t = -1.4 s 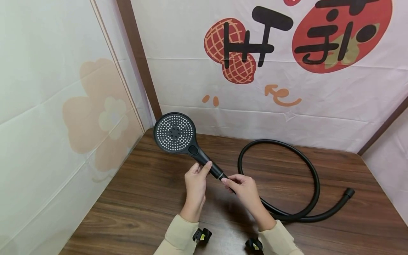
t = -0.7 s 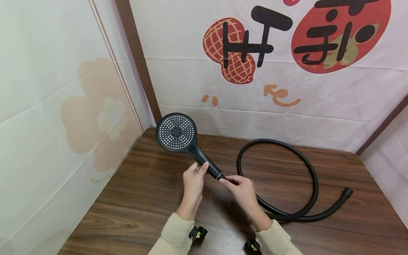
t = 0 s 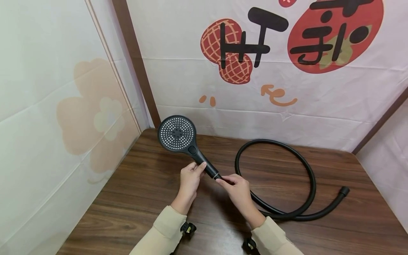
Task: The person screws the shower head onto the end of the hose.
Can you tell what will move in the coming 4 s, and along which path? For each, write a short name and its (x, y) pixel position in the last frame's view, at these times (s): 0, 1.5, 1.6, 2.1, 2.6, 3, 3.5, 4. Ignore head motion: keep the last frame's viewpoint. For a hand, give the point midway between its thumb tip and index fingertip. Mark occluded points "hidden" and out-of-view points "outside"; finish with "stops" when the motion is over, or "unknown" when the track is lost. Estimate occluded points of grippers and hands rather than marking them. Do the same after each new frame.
black handheld shower head: (186, 144) (191, 144) (191, 145) (191, 146) (192, 148) (193, 151) (195, 153) (196, 152)

